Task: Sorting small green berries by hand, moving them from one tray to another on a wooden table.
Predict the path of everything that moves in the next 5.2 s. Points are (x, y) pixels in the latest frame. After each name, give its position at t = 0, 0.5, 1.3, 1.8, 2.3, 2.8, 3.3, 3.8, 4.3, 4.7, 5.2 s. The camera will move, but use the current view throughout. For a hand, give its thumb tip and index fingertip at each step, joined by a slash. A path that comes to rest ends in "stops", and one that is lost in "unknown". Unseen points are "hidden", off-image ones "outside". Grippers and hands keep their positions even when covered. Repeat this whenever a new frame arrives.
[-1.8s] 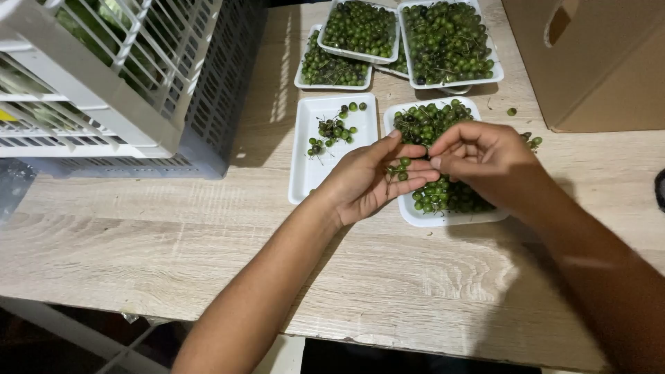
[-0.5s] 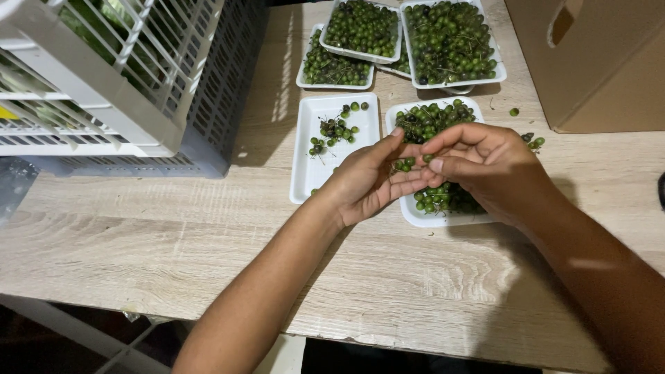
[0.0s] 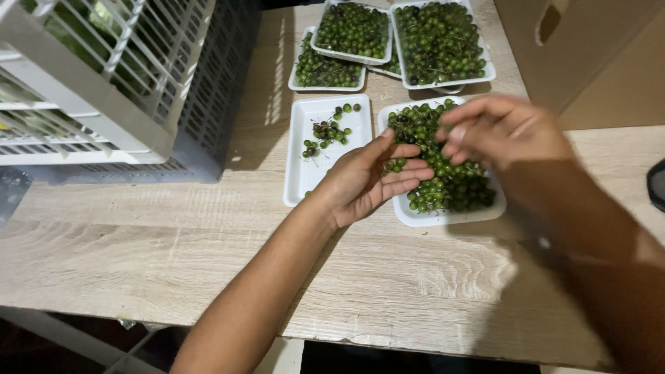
handful of green berries: (395, 164) (394, 165) (389, 161) (386, 159) (391, 161) (402, 170) (393, 161) (393, 165) (405, 174) (400, 169) (394, 167)
left hand: (391, 129)/(421, 152) (389, 131)/(418, 151) (382, 127)/(411, 146) (380, 125)/(410, 144) (382, 129)/(414, 146) (397, 136)/(427, 157) (384, 130)/(415, 147) (388, 133)/(416, 151) (406, 147)/(434, 162) (399, 140)/(425, 155) (394, 136)/(418, 151)
right hand: (451, 140)/(442, 133) (503, 123)/(504, 131) (480, 157)/(476, 165) (464, 183)/(458, 183) (454, 163)/(441, 161) (436, 171)/(428, 160) (459, 167)/(444, 163) (444, 171)/(440, 173) (441, 161)/(436, 167) (460, 153)/(459, 153) (453, 177)/(449, 183)

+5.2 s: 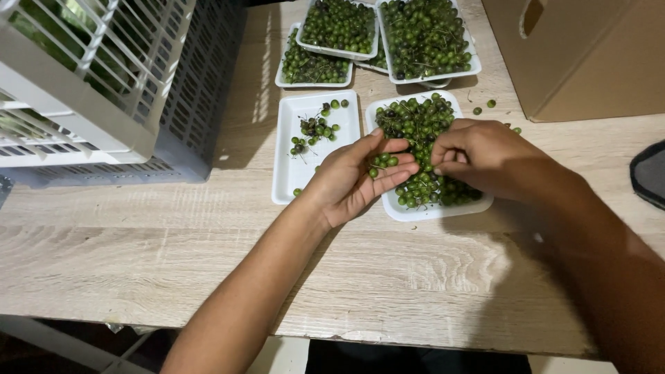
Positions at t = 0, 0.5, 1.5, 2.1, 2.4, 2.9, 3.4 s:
handful of green berries: (382, 162) (391, 171) (390, 166) (391, 167) (390, 168) stops
left hand: (381, 130)/(405, 145) (388, 137)/(417, 155) (387, 134)/(413, 152) (388, 135)/(415, 153) (389, 136)/(413, 153) (396, 145)/(418, 157) (395, 145)/(417, 160)
right hand: (442, 170)/(437, 176) (424, 163)/(422, 166) (448, 175)/(450, 180) (446, 175)/(446, 178) (441, 163)/(441, 168) (435, 164)/(430, 162) (504, 117)/(506, 128)

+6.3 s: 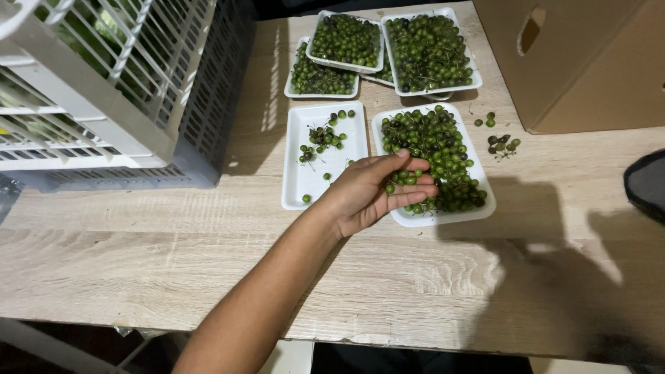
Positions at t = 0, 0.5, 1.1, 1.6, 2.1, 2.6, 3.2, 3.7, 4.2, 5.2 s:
handful of green berries: (403, 179) (390, 170) (386, 169) (399, 180) (391, 173) (392, 177) (391, 172) (390, 173) (392, 175) (404, 184)
left hand: (403, 154)/(426, 167) (382, 137)/(410, 154) (377, 140)/(406, 153) (387, 142)/(420, 162) (379, 136)/(411, 156) (387, 141)/(416, 160) (383, 137)/(405, 152) (383, 138)/(407, 156) (386, 139)/(413, 158) (396, 150)/(426, 170)
right hand: outside (463, 148)/(450, 149) (447, 175)/(437, 165) (427, 173)/(417, 162) (439, 185)/(426, 174) (436, 177)/(434, 168) (453, 174)/(444, 176) (445, 186)/(442, 191) (447, 190)/(441, 188) (434, 170)/(425, 175)

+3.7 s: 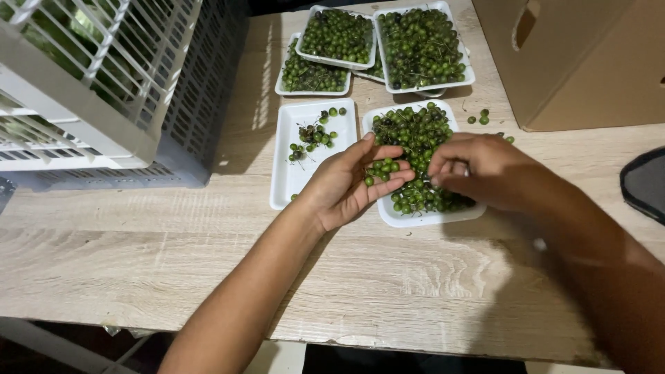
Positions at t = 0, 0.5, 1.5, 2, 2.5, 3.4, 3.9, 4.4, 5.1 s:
handful of green berries: (380, 169) (383, 172) (394, 180) (386, 170) (385, 169) (384, 171) (391, 177) stops
left hand: (373, 134)/(398, 152) (376, 135)/(404, 154) (386, 146)/(417, 166) (377, 138)/(405, 154) (378, 137)/(397, 152) (377, 139)/(405, 155) (391, 151)/(415, 164) stops
right hand: (436, 182)/(433, 188) (438, 187)/(433, 185) (424, 166)/(415, 172) (426, 198)/(428, 200) (456, 152)/(444, 151) (427, 173)/(422, 185) (423, 165)/(422, 186) (430, 165)/(428, 181) (435, 162)/(432, 169)

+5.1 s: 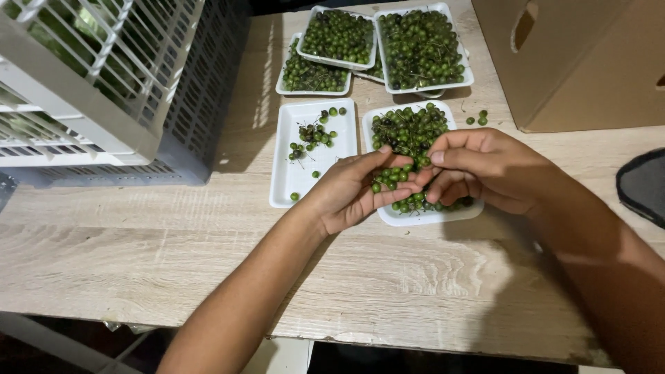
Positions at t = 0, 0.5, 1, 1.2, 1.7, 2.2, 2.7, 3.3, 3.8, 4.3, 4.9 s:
handful of green berries: (390, 178) (391, 180) (396, 181) (396, 182) (389, 175) (379, 164) (384, 171) (384, 171) (289, 122) hidden hidden
left hand: (389, 149)/(412, 164) (392, 151)/(415, 163) (393, 153)/(417, 167) (395, 152)/(419, 167) (379, 143)/(408, 159) (368, 138)/(397, 149) (384, 145)/(407, 157) (381, 143)/(402, 155) (274, 98)/(294, 100) (278, 96)/(311, 94) (313, 106)/(324, 113)
right hand: (432, 163)/(429, 169) (436, 160)/(423, 151) (434, 159)/(427, 149) (432, 161)/(425, 153) (425, 167)/(413, 155) (427, 202)/(429, 201) (422, 178)/(420, 182) (419, 167)/(409, 162) (430, 155)/(417, 150) (436, 147)/(425, 144) (430, 167)/(419, 164)

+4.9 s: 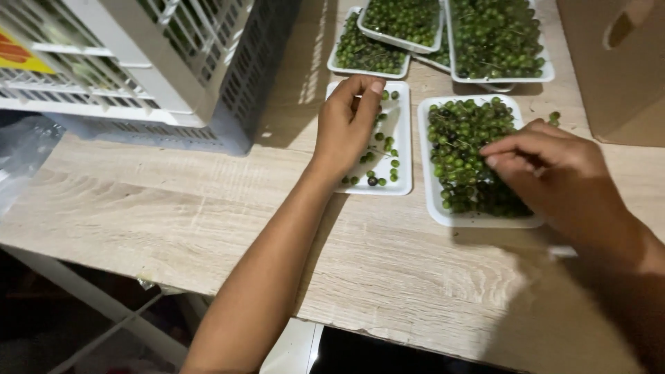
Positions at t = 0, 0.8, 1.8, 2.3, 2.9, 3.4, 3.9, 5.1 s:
small handful of green berries: hidden hidden (469, 173) (432, 154) (421, 145) (420, 143) (422, 145) hidden
left hand: (377, 86)/(385, 95) (449, 139)/(463, 148) (450, 135)/(484, 162) (429, 120)/(460, 139) (414, 112)/(445, 126) (415, 110)/(446, 126) (419, 113)/(449, 129) (453, 161)/(461, 150)
right hand: (498, 167)/(484, 162) (481, 173)/(478, 176) (486, 163)/(482, 158) (492, 163)/(481, 162) (462, 212)/(451, 197) (472, 191)/(463, 189) (471, 221)/(477, 218) (493, 162)/(482, 144)

